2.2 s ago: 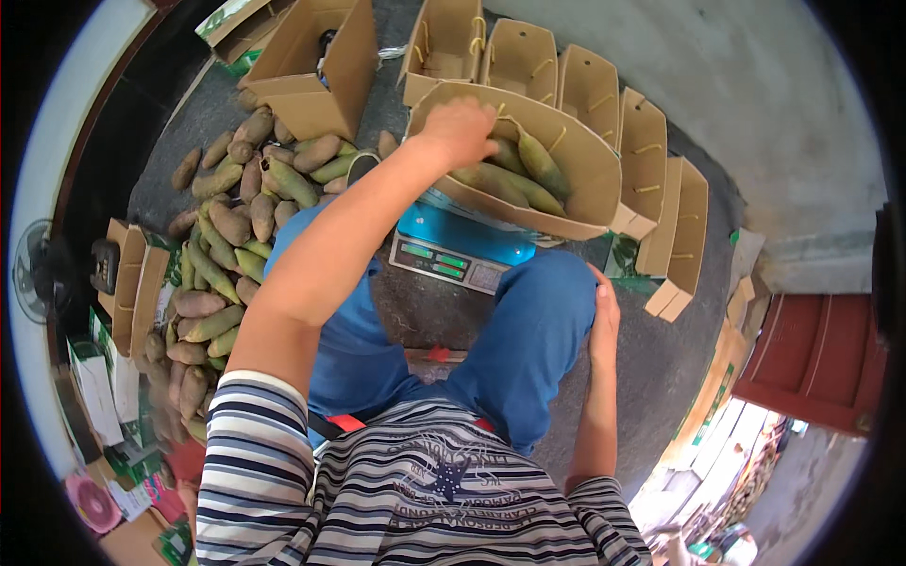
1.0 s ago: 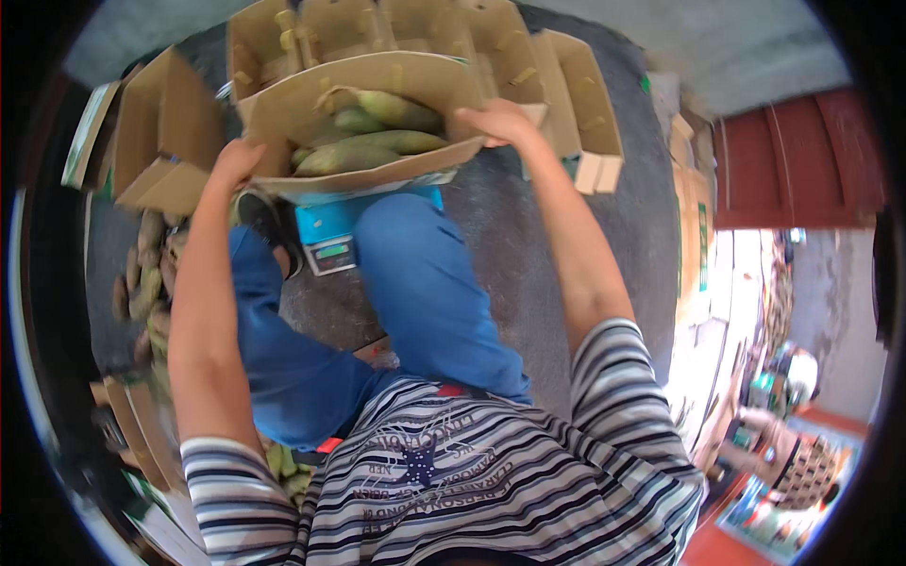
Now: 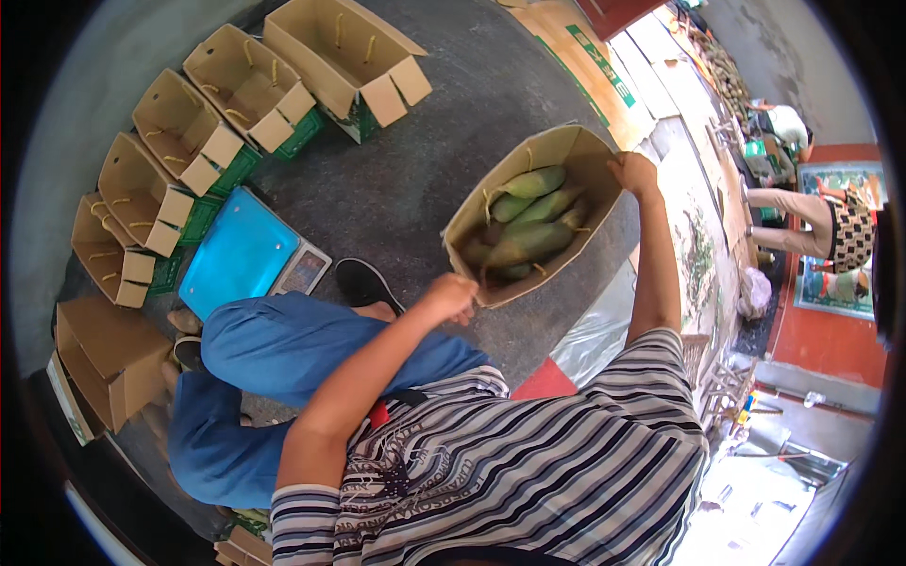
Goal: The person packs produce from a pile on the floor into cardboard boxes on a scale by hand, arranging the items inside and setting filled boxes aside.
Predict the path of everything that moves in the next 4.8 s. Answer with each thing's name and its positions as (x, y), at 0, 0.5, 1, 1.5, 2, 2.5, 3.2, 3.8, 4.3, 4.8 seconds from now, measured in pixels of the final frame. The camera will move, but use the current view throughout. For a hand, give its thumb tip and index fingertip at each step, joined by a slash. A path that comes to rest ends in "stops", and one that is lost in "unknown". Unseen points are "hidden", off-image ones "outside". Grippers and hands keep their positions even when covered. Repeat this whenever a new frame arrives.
cardboard box with green print and yellow handles: (534, 215) (575, 233) (571, 239) (593, 230) (601, 218) stops
open cardboard box with flaps and yellow handles: (347, 59) (347, 59) (347, 59) (347, 59) (347, 55) (416, 152) (417, 140) (178, 256) (185, 303) (187, 297)
left hand: (474, 286)/(471, 303) (271, 297)/(283, 302) (181, 324)/(193, 331) (178, 331)/(184, 327) (193, 339)/(195, 337) (194, 341)/(194, 338) (219, 353)/(209, 349) (230, 341)/(219, 339) (234, 324)/(229, 322) (231, 332)/(230, 323)
right hand: (609, 165)/(616, 166) (511, 193)/(515, 196) (477, 265)/(489, 251) (509, 247)/(514, 255) (347, 85)/(356, 70) (446, 210)/(455, 202) (456, 176)/(460, 165) (229, 249)/(225, 232) (130, 352)/(112, 333) unknown

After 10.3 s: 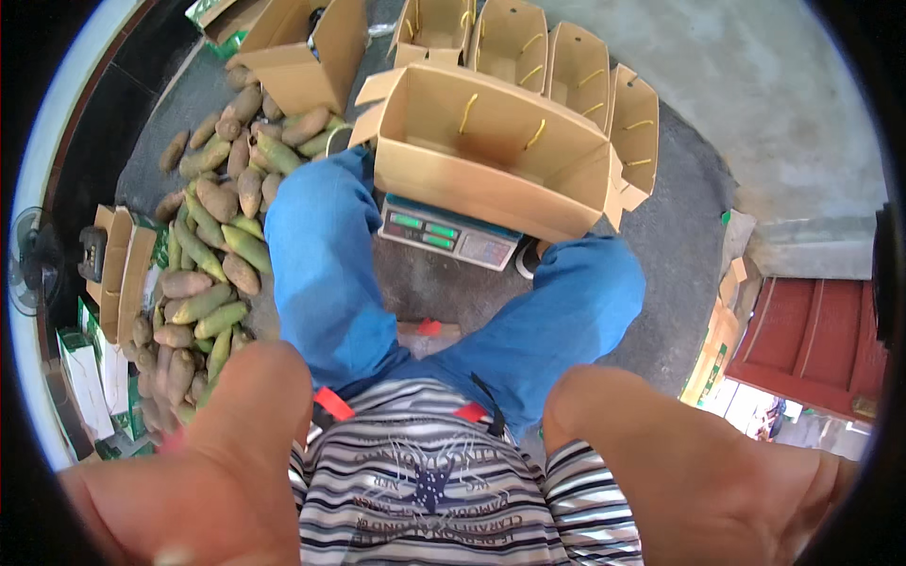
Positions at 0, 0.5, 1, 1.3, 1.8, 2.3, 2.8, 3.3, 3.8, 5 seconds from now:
long green radish: hidden hidden hidden hidden hidden (258, 374) (402, 128) (490, 166) hidden hidden

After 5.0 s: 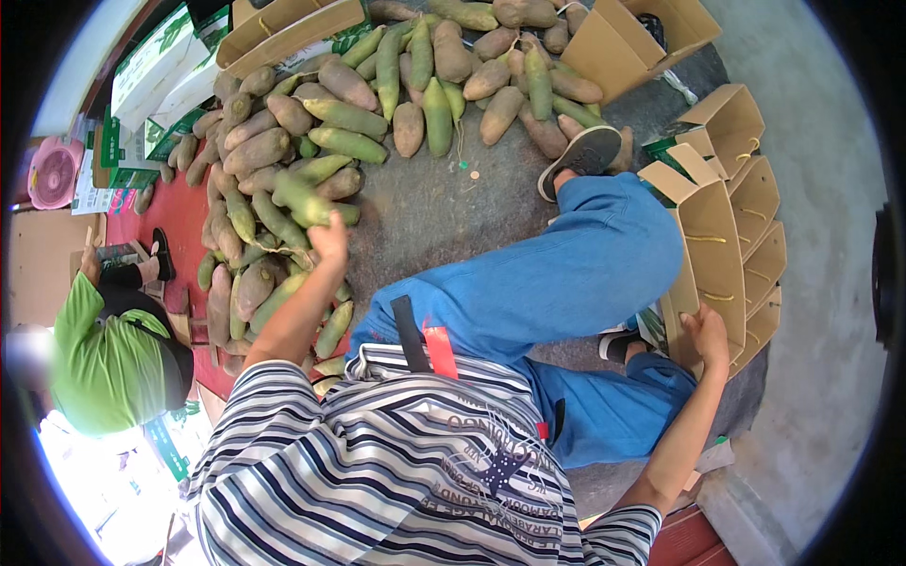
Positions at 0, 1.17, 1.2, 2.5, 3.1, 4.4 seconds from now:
green radish: (303, 200) (461, 159) stops
plump reddish-brown radish: hidden (317, 252) (321, 242) (545, 149) stops
green radish: hidden hidden hidden (370, 246) (469, 187) (469, 187)
tapered green radish: hidden hidden hidden (326, 238) (451, 213) (451, 213)
green radish: hidden hidden hidden hidden (310, 242) (530, 123)
left hand: (335, 211)/(336, 220) (309, 273)/(292, 240) (324, 264)/(306, 230) (380, 257)/(371, 217) (325, 279)/(323, 260) (319, 210)/(303, 208)

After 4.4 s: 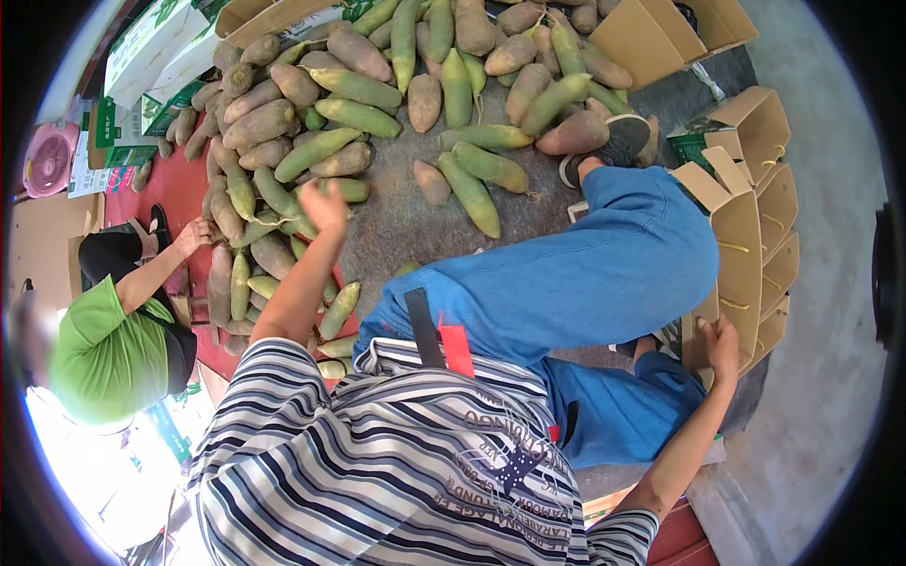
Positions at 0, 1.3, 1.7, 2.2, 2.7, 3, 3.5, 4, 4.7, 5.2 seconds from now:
long dusty green radish: (287, 202) (462, 103) (514, 99) (525, 111) stops
slender green radish: (344, 190) (344, 190) (344, 190) (344, 190) (333, 190) (360, 199) (511, 174) stops
green radish: hidden hidden hidden (308, 216) (308, 216) (335, 228) (445, 172) stops
left hand: (332, 182)/(315, 180) (442, 109)/(448, 111) (449, 109)/(442, 106) (342, 220)/(349, 202) (355, 214)/(354, 206) (376, 226)/(380, 214) (551, 92)/(553, 61) (627, 175)/(643, 138) (625, 166)/(642, 131) (652, 186)/(666, 155)
right hand: (701, 327)/(708, 314) (722, 277)/(716, 288) (719, 307)/(712, 302) (687, 322)/(692, 317) (756, 378)/(767, 353) (684, 331)/(687, 322) (622, 299)/(623, 298) (596, 173)/(587, 164) (623, 144)/(622, 128) (545, 255)/(549, 251)

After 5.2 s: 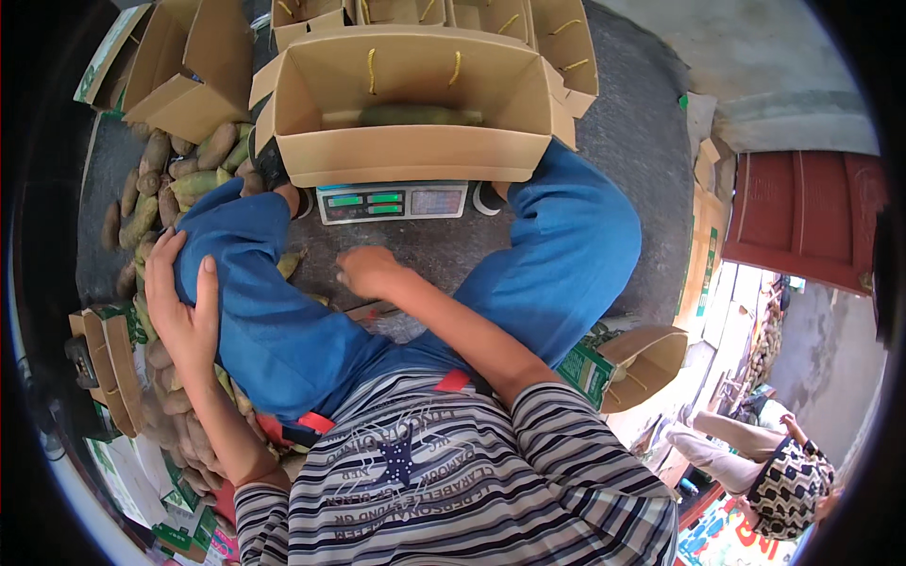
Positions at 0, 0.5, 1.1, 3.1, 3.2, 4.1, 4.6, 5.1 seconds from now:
green radish: (251, 341) (251, 341) (251, 341) (251, 341) (251, 341) (225, 310) (294, 63) (390, 118)
left hand: (201, 260)/(179, 237) (207, 251)/(186, 227) (204, 242)/(184, 219) (219, 267)/(206, 258) (225, 279)/(212, 271) (236, 311)/(212, 304) (237, 92)/(203, 81) (230, 243)/(218, 247)
right hand: (340, 280)/(345, 267) (593, 165)/(573, 168) (633, 182)/(641, 169) outside outside unknown

